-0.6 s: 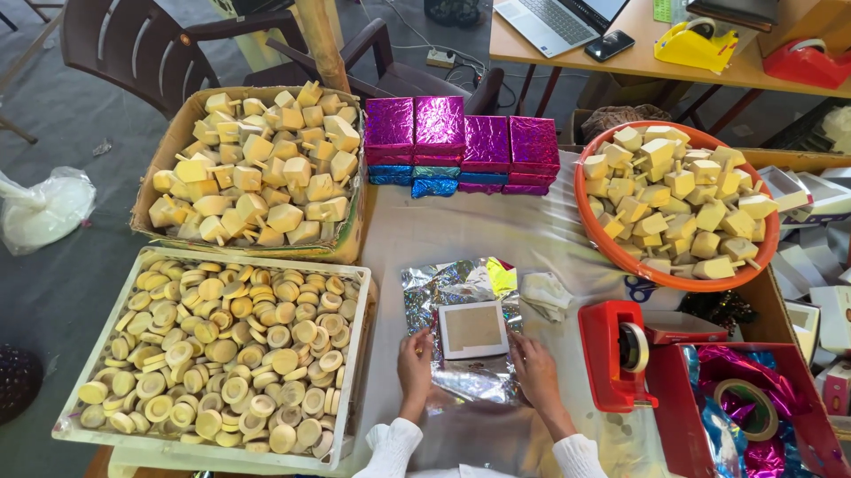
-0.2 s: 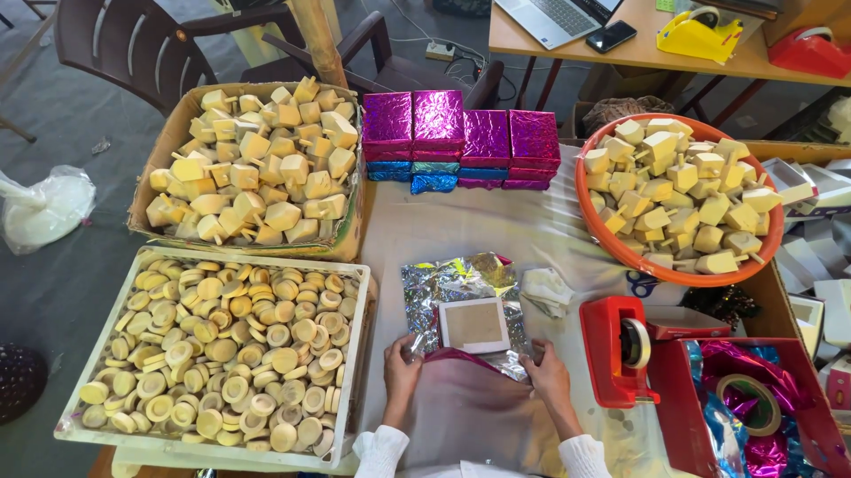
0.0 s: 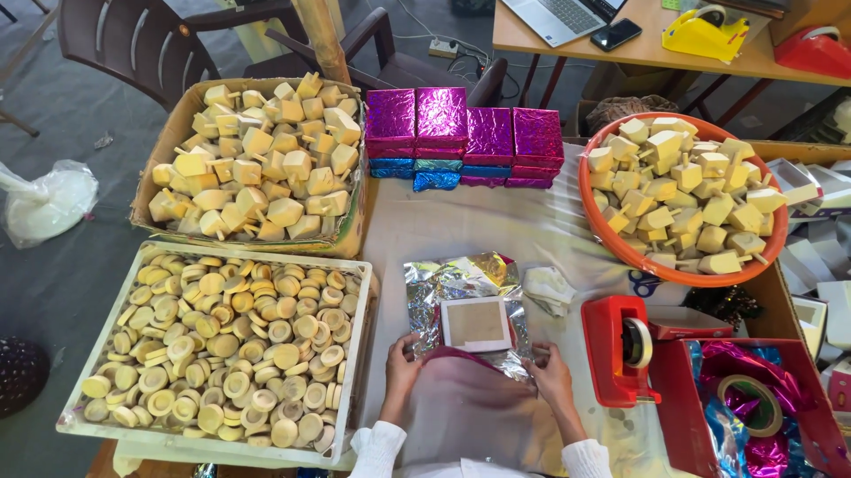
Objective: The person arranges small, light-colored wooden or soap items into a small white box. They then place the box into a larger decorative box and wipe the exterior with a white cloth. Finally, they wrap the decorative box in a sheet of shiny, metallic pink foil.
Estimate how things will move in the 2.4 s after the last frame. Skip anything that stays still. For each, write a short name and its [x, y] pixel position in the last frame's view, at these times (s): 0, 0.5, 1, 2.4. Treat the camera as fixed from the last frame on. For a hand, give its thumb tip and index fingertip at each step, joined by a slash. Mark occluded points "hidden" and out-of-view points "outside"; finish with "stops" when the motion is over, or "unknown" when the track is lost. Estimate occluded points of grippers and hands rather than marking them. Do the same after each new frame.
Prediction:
pink and silver foil sheet: [467, 313] [474, 330] stops
left hand: [425, 355]/[416, 335] [428, 370]/[424, 345] [456, 368]/[444, 336] [429, 344]/[437, 354]
right hand: [522, 359]/[536, 345] [527, 379]/[538, 365] [510, 377]/[520, 329] [512, 373]/[521, 337]

